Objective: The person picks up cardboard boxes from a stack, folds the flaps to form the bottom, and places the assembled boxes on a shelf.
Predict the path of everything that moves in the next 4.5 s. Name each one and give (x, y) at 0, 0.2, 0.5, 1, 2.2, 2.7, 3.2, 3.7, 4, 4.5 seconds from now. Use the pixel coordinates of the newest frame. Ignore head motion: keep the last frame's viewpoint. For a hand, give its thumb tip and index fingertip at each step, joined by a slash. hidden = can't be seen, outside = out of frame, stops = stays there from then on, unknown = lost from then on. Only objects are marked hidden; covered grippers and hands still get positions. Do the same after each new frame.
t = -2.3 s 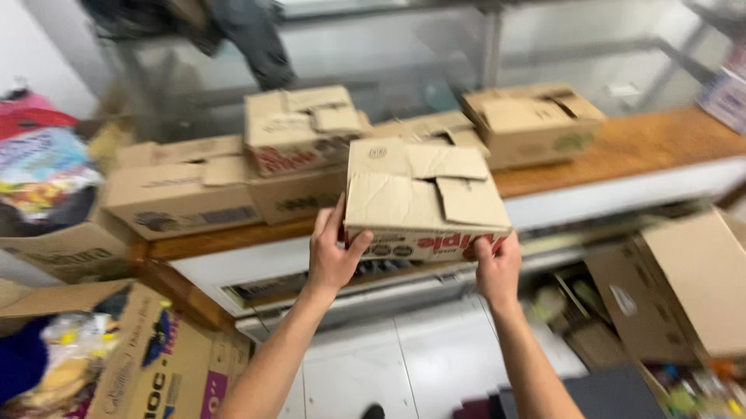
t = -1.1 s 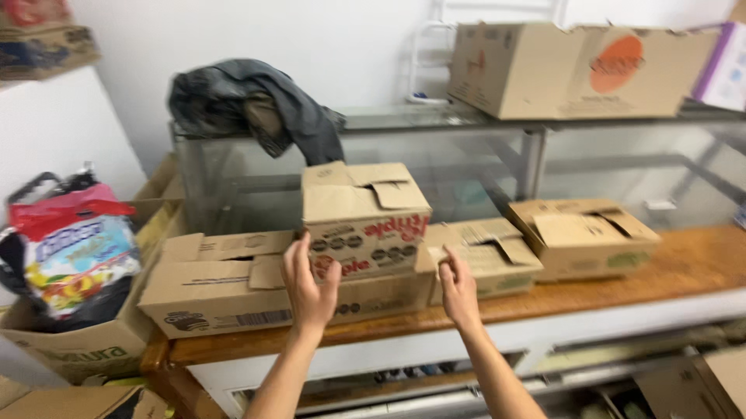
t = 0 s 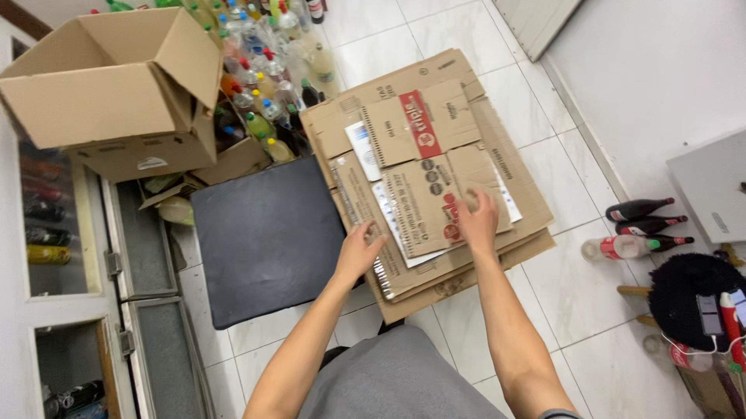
brown cardboard box with red Triple logo and dashed flap edges: (434, 169) (434, 168) (431, 172) (347, 167) (248, 231) (264, 226) (277, 225) (253, 214) (259, 213) (255, 222)
left hand: (388, 235)/(374, 223) (413, 225)/(389, 213) (402, 219)/(384, 205) (313, 234)/(287, 210) (251, 246)/(237, 228) (242, 265)/(232, 260) (251, 241)/(255, 211) (247, 236)/(231, 189) (241, 228)/(232, 192) (188, 240)/(163, 211)
right hand: (459, 203)/(468, 192) (474, 191)/(498, 181) (474, 191)/(484, 190) (366, 194)/(376, 183) (262, 239)/(269, 241) (316, 188)/(321, 193) (300, 197)/(322, 193) (297, 213)/(301, 190) (290, 232)/(289, 218) (272, 204)/(240, 187)

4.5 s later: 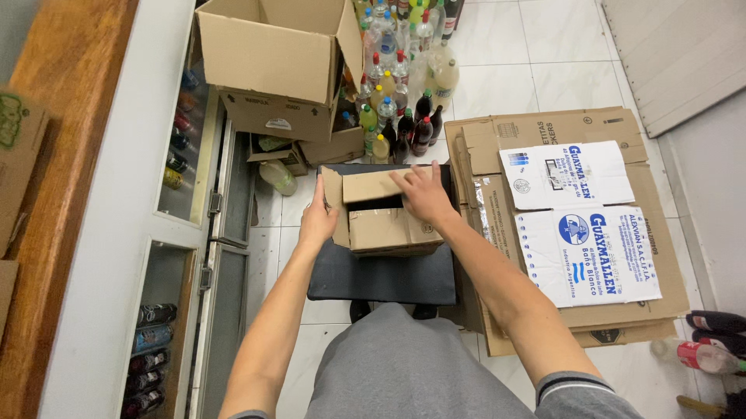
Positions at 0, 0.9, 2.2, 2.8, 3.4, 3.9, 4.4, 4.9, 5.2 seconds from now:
brown cardboard box with red Triple logo and dashed flap edges: (385, 211) (390, 207) (391, 209) (400, 192) (389, 233) (390, 236) (377, 230) (373, 242) (376, 238)
left hand: (336, 210)/(321, 175) (361, 211)/(345, 208) (367, 219)/(342, 205) (317, 195)/(348, 200) (387, 284)/(396, 242) (368, 252)/(354, 252) (355, 254)/(357, 207) (338, 251)/(312, 232) (329, 250)/(312, 225)
right hand: (410, 200)/(388, 175) (389, 252)/(382, 228) (427, 205)/(445, 196) (471, 189)/(441, 200) (421, 232)/(428, 216) (450, 230)/(444, 221) (420, 237)/(418, 225) (407, 232)/(387, 209) (396, 237)/(381, 215)

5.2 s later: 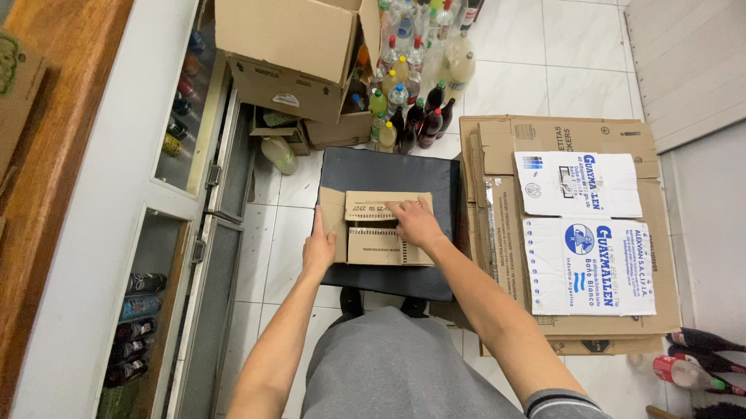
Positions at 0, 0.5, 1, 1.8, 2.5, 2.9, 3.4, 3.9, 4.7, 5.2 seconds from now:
brown cardboard box with red Triple logo and dashed flap edges: (379, 227) (392, 230) (394, 233) (398, 235) (395, 229) (395, 233) (309, 228) outside hidden hidden
left hand: (331, 234)/(316, 207) (344, 260)/(357, 229) (370, 241)/(366, 226) (391, 236)/(385, 222) (372, 244)/(344, 218) (366, 243)/(352, 237) (290, 262)/(265, 261) outside outside unknown
right hand: (399, 228)/(386, 204) (390, 270)/(381, 231) (398, 275)/(390, 255) (394, 269)/(394, 241) (399, 249)/(435, 218) (418, 242)/(429, 244) (352, 225)/(359, 207) outside outside outside

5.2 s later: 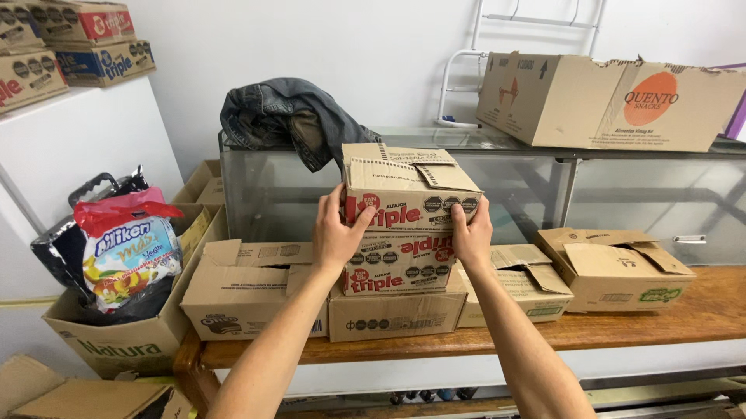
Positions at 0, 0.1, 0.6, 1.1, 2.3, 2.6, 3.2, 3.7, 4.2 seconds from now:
left hand: (373, 205)/(343, 185) (372, 208)/(341, 188) (390, 262)/(363, 227) outside unknown
right hand: (455, 204)/(470, 192) (452, 205)/(469, 192) (476, 259)/(484, 239) outside unknown

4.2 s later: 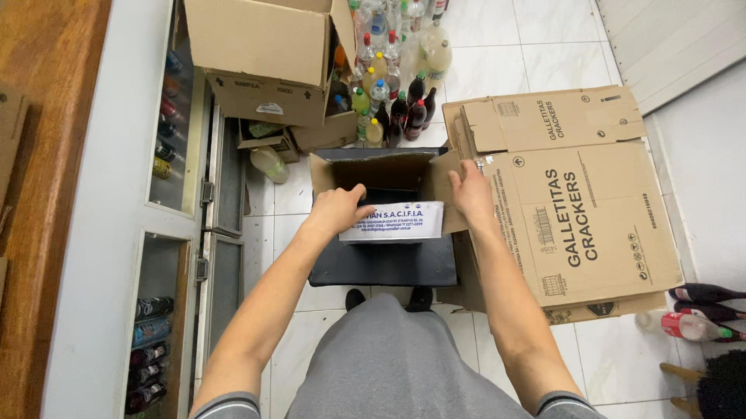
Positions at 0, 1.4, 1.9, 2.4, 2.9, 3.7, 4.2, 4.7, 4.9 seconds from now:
white and blue Guaymallen cardboard box: (387, 200) (371, 204) (375, 206) (376, 203) (377, 201) (387, 186) (390, 206) (386, 212) (381, 205)
left hand: (373, 210)/(361, 198) (321, 207)/(307, 182) (325, 228)/(333, 202) (352, 200)/(355, 175) (348, 206)/(337, 176) (359, 225)/(340, 197) (354, 242)/(360, 204) (361, 225)/(361, 180) (357, 228)/(360, 176)
right hand: (449, 175)/(457, 167) (377, 203)/(361, 176) (367, 242)/(358, 204) (367, 246)/(365, 212) (370, 216)/(383, 188) (430, 192)/(434, 194) (418, 234)/(440, 207) (438, 219)/(443, 210) (429, 221)/(436, 211)

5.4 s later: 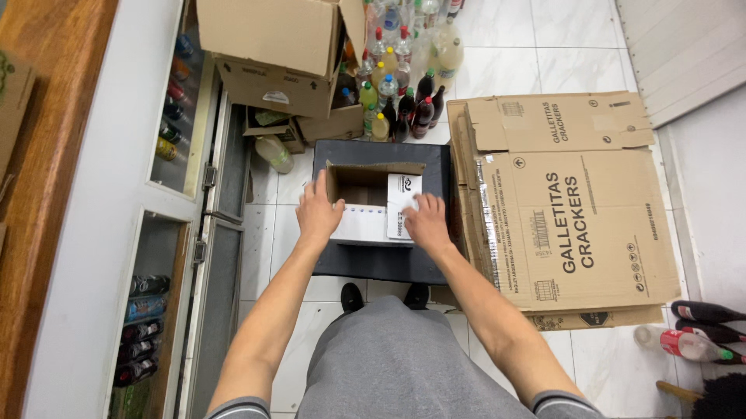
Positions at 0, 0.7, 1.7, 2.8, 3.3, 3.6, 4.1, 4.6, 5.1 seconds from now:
white and blue Guaymallen cardboard box: (374, 204) (379, 207) (386, 211) (346, 215) outside outside outside outside outside
left hand: (341, 203)/(322, 171) (329, 212)/(339, 191) (364, 225)/(363, 201) (329, 250)/(308, 246) outside outside outside outside (126, 274)/(87, 265)
right hand: (406, 221)/(405, 214) (363, 242)/(359, 204) (376, 240)/(377, 209) (382, 218)/(386, 199) (4, 236)/outside outside outside outside (146, 243)/(160, 243)

